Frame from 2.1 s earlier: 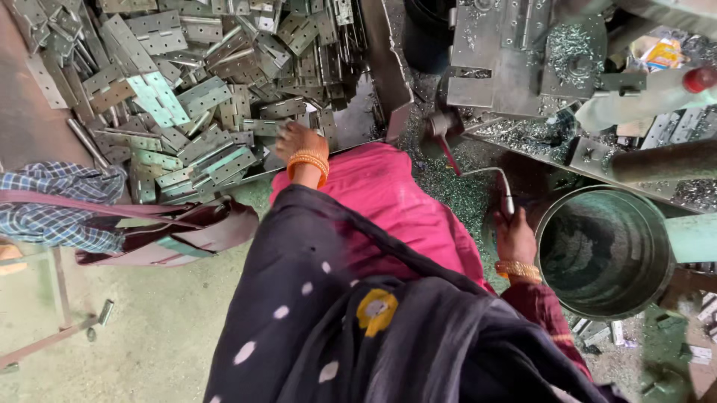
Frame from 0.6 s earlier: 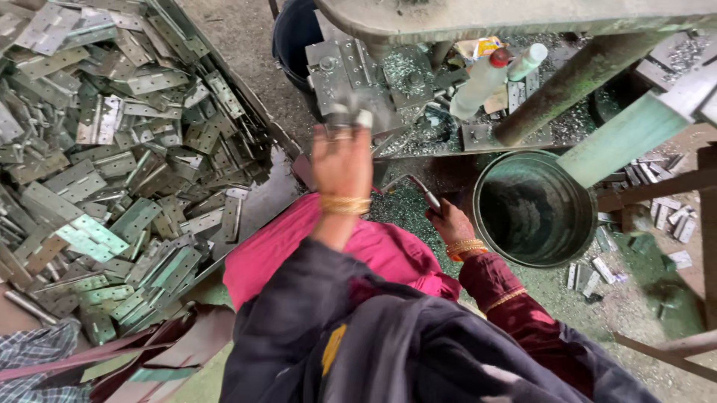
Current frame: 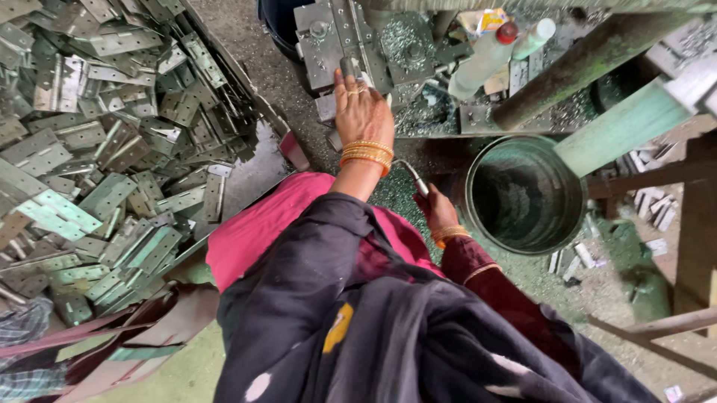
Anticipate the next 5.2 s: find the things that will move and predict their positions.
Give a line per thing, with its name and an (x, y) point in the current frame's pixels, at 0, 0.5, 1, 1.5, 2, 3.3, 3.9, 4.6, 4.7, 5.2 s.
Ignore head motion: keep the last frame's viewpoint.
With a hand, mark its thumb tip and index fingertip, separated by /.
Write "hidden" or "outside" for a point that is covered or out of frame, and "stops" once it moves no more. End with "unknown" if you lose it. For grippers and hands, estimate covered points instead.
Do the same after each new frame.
bent metal lever handle: (414, 177) (414, 178) (417, 179) (414, 177) (413, 173) (411, 185) (412, 181) (406, 165) (416, 154) (416, 154)
steel butt hinge: (361, 69) (355, 62) (352, 53) (369, 91) (363, 91) (354, 60) hidden hidden hidden hidden
steel butt hinge: (214, 194) (214, 194) (214, 194) (214, 194) (214, 194) (214, 194) (214, 194) (208, 181) (209, 186) (318, 191)
left hand: (386, 99)/(362, 87) (374, 89)/(363, 78) (364, 91)/(357, 74) (376, 121)/(360, 96) (374, 110)/(367, 104) (364, 95)/(359, 87) (321, 119)/(307, 100) (222, 185)/(213, 180) (227, 178)/(213, 178) (323, 170)/(309, 160)
right hand: (417, 193)/(427, 192) (415, 198)/(424, 195) (417, 205)/(428, 202) (416, 198)/(431, 188) (418, 193)/(428, 187) (411, 202)/(423, 193) (417, 205)/(428, 201) (413, 183)/(423, 162) (357, 185)/(359, 162) (336, 191)/(330, 171)

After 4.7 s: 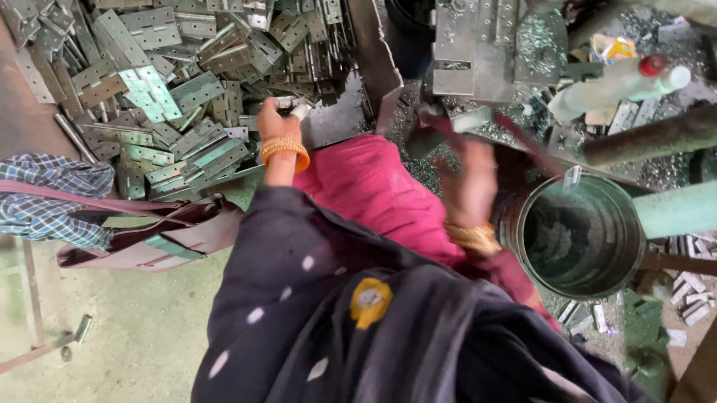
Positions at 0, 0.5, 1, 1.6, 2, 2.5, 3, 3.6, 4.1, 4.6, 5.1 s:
bent metal lever handle: (531, 146) (531, 146) (531, 146) (519, 140) (494, 165) (481, 180) (484, 172) (482, 178) (489, 177) (488, 166) (484, 176)
steel butt hinge: (291, 107) (410, 146) (437, 149) (494, 63) (489, 68) (487, 51) (488, 27) outside (504, 62) (482, 67) (488, 50)
left hand: (302, 106)/(289, 102) (410, 132)/(397, 116) (425, 135)/(424, 121) (476, 71)/(476, 45) (486, 96)/(476, 82) (492, 90)/(472, 71) (477, 64)/(469, 64) (489, 50)/(487, 38) (522, 80)/(531, 66) (483, 99)/(471, 93) (482, 80)/(471, 76)
right hand: (440, 159)/(456, 135) (418, 157)/(418, 134) (440, 165)/(435, 138) (522, 148)/(551, 110) (496, 188)/(512, 171) (476, 201)/(491, 197) (475, 197)/(489, 199) (469, 197)/(478, 197) (477, 194)/(492, 192) (483, 194)/(503, 187) (476, 200)/(491, 202)

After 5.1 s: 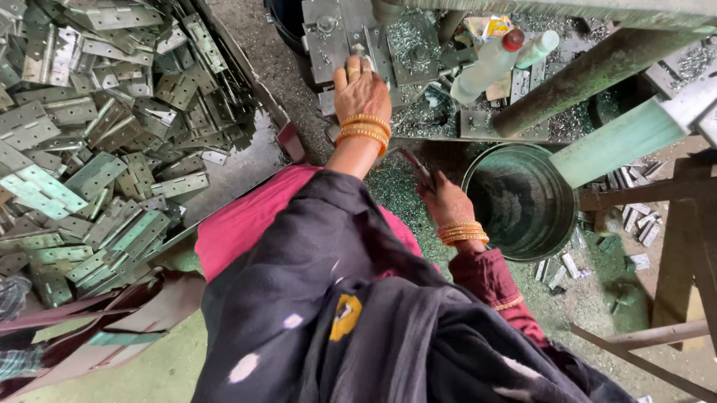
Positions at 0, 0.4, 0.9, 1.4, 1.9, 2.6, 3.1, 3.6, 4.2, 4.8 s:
bent metal lever handle: (417, 168) (416, 173) (415, 168) (411, 176) (412, 175) (431, 137) (431, 137) (416, 158) (414, 167) (413, 166)
steel butt hinge: (367, 58) (363, 53) (365, 45) (352, 28) hidden hidden hidden hidden hidden hidden
steel butt hinge: (179, 185) (179, 185) (179, 185) (179, 185) (179, 185) (244, 149) (352, 122) (369, 75) (358, 52) (354, 26)
left hand: (377, 85)/(368, 83) (365, 86)/(359, 89) (366, 78)/(361, 73) (368, 69)/(362, 63) (253, 139)/(242, 130) (261, 163)/(258, 151) (344, 124)/(344, 111) (376, 99)/(368, 89) (374, 84)/(367, 85) (366, 65)/(364, 62)
right hand: (418, 192)/(432, 189) (416, 193)/(426, 189) (413, 186)/(425, 190) (411, 189)/(423, 192) (413, 192)/(421, 190) (318, 174)/(313, 145) (368, 135)/(360, 120) (417, 184)/(435, 175) (411, 190)/(424, 193) (413, 184)/(420, 184)

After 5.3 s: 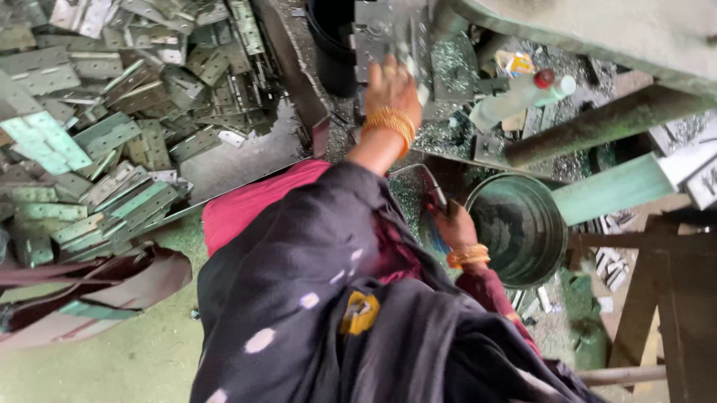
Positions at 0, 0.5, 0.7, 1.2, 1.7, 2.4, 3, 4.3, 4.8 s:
bent metal lever handle: (435, 184) (446, 185) (433, 186) (424, 190) (430, 191) (420, 187) (423, 181) (443, 153) (423, 188)
steel butt hinge: (401, 54) (426, 76) (410, 99) (413, 80) (402, 60) (379, 52) hidden hidden hidden
steel butt hinge: (198, 143) (198, 143) (198, 143) (198, 143) (198, 143) (198, 143) (182, 146) (416, 88) (412, 80)
left hand: (415, 92)/(404, 74) (452, 92)/(438, 76) (416, 128)/(410, 120) (424, 112)/(410, 95) (402, 90)/(397, 92) (397, 77)/(395, 56) (208, 160)/(206, 159) (415, 104)/(403, 88) (417, 107)/(409, 95)
right hand: (431, 207)/(439, 208) (442, 202)/(447, 208) (434, 204)/(447, 206) (425, 211)/(430, 209) (425, 212)/(431, 217) (415, 213)/(425, 209) (420, 208)/(435, 204) (445, 178)/(463, 151) (420, 202)/(430, 201)

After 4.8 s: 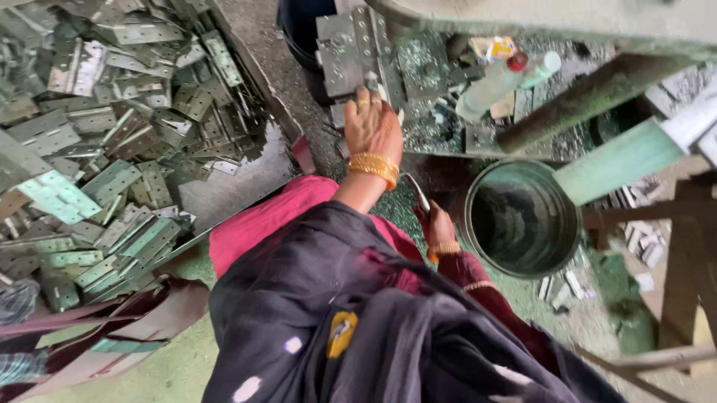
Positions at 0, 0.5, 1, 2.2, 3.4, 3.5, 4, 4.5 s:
steel butt hinge: (375, 90) (371, 73) (374, 57) (374, 49) (389, 87) (383, 86) (373, 64) (369, 48)
left hand: (391, 113)/(383, 102) (385, 105)/(378, 98) (379, 93)/(374, 94) (394, 81)/(378, 69) (402, 114)/(388, 105) (391, 111)/(382, 107) (384, 97)/(376, 99) (386, 83)/(375, 69)
right hand: (417, 203)/(428, 200) (421, 210)/(428, 209) (421, 207)/(430, 210) (428, 206)/(441, 203) (422, 207)/(431, 207) (427, 211)/(434, 208) (427, 214)/(434, 215) (425, 207)/(434, 209)

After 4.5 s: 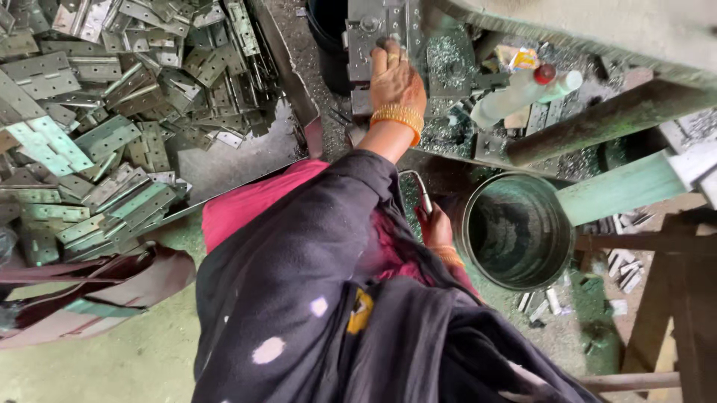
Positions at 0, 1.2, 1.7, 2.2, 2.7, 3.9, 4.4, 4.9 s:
bent metal lever handle: (422, 189) (455, 163) (455, 163) (431, 177) (426, 189) (430, 182) (424, 183) (431, 181)
steel butt hinge: hidden (174, 102) (376, 119) (401, 94) (401, 84) (394, 47) (401, 92) (407, 81)
left hand: (410, 73)/(399, 58) (173, 123)/(171, 120) (348, 132)/(356, 116) (407, 115)/(395, 96) (413, 104)/(398, 89) (406, 83)/(401, 63) (403, 122)/(393, 95) (417, 103)/(408, 95)
right hand: (424, 204)/(432, 207) (330, 179)/(332, 155) (387, 150)/(418, 111) (432, 201)/(450, 188) (424, 208)/(430, 206) (426, 210)/(433, 211) (425, 203)/(438, 204) (429, 200)/(440, 198)

